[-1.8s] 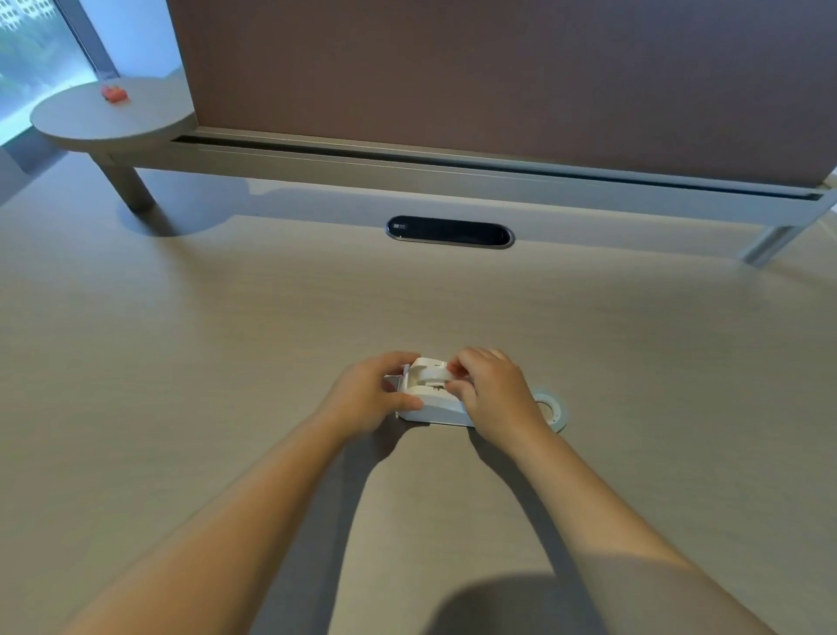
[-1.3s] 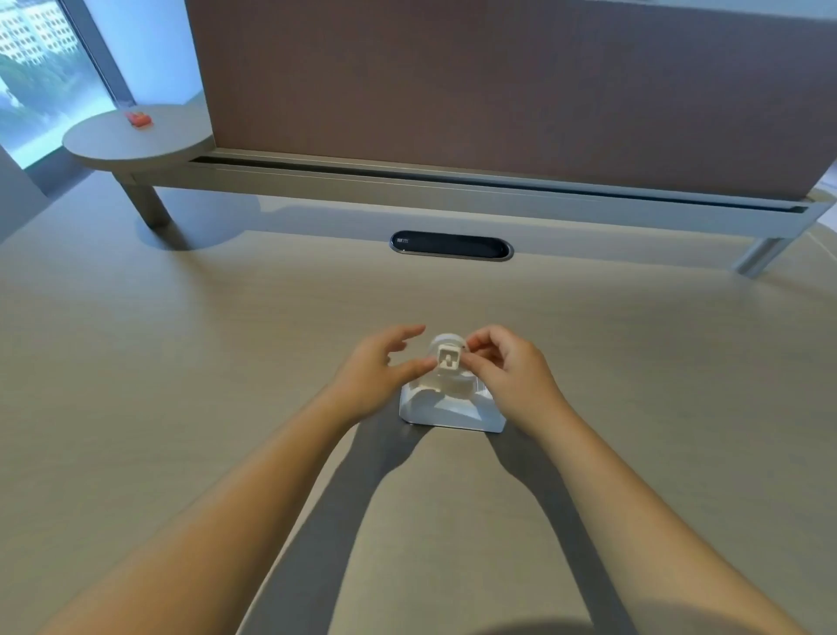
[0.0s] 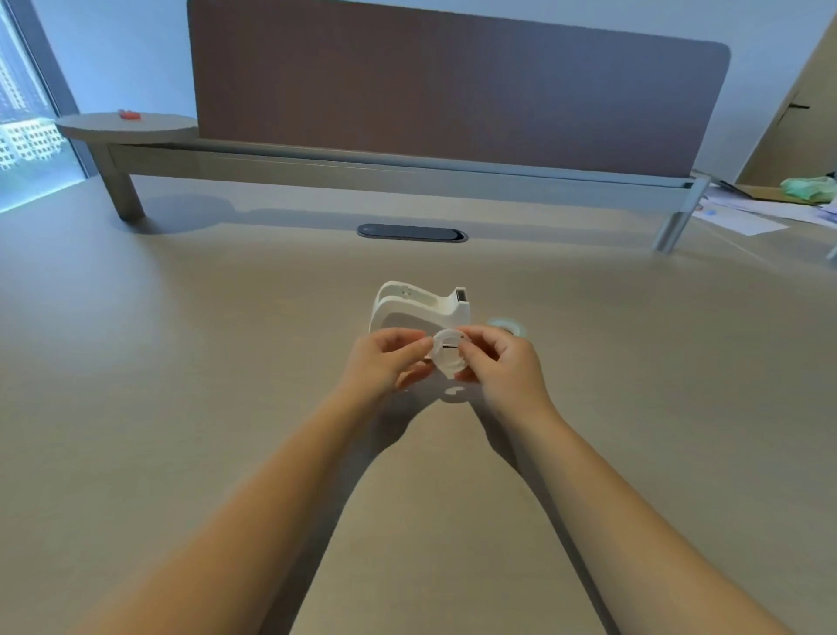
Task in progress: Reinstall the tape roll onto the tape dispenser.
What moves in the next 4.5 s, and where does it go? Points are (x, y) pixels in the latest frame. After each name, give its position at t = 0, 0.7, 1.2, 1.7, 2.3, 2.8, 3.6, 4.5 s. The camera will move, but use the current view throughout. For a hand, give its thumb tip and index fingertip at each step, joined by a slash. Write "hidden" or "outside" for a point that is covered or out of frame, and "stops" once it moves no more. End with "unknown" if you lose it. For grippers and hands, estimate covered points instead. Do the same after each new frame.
thin white tape roll: (449, 351) (473, 378) stops
full translucent tape roll: (506, 329) (503, 331) (486, 326) (448, 348) (450, 347) (455, 347) (455, 347) (451, 339)
left hand: (433, 337)/(440, 335) (444, 327)/(448, 325) (436, 319)/(451, 324) (436, 329)/(452, 337) (442, 337)/(454, 333) (447, 331)/(456, 334) (445, 326)/(453, 339) (441, 328)/(449, 327)
right hand: (455, 333)/(442, 327) (506, 336)/(506, 322) (477, 334)/(483, 329) (427, 363)/(447, 303) (450, 334)/(443, 332) (445, 338)/(454, 333) (444, 342)/(452, 333) (450, 336)/(451, 333)

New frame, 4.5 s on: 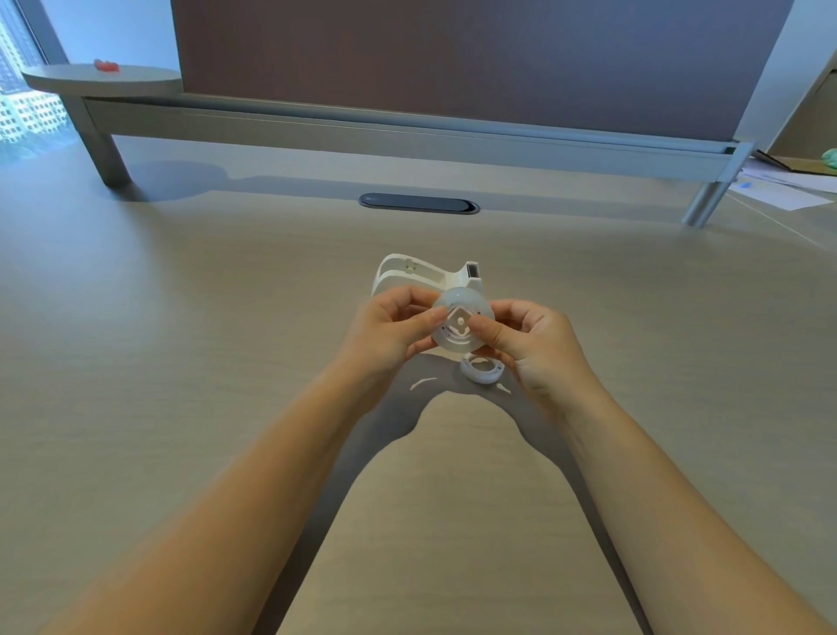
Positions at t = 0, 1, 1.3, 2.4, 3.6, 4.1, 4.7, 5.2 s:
full translucent tape roll: (460, 319) (446, 310) (435, 311) (414, 252) (416, 271) stops
white square spindle hub: (459, 322) (441, 303) (434, 298) (410, 258) (413, 273) stops
left hand: (449, 307)/(458, 307) (430, 293)/(447, 302) (425, 292)/(437, 297) (403, 232)/(408, 226) (404, 254)/(413, 255) (394, 266)/(404, 246) (414, 271)/(412, 249) (417, 274)/(412, 250)
right hand: (460, 317)/(460, 313) (486, 281)/(463, 292) (445, 314)/(438, 268) (417, 241)/(414, 227) (426, 280)/(427, 260) (419, 257)/(419, 258) (432, 244)/(432, 256) (419, 246)/(441, 248)

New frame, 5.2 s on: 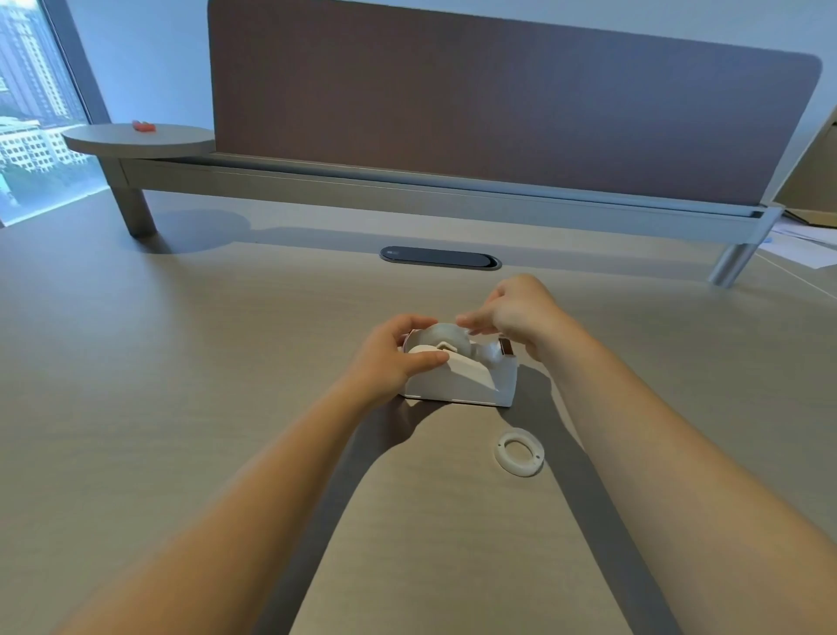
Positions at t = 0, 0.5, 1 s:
right hand: (449, 318)/(474, 324) (483, 328)/(497, 330) (510, 348)/(522, 345)

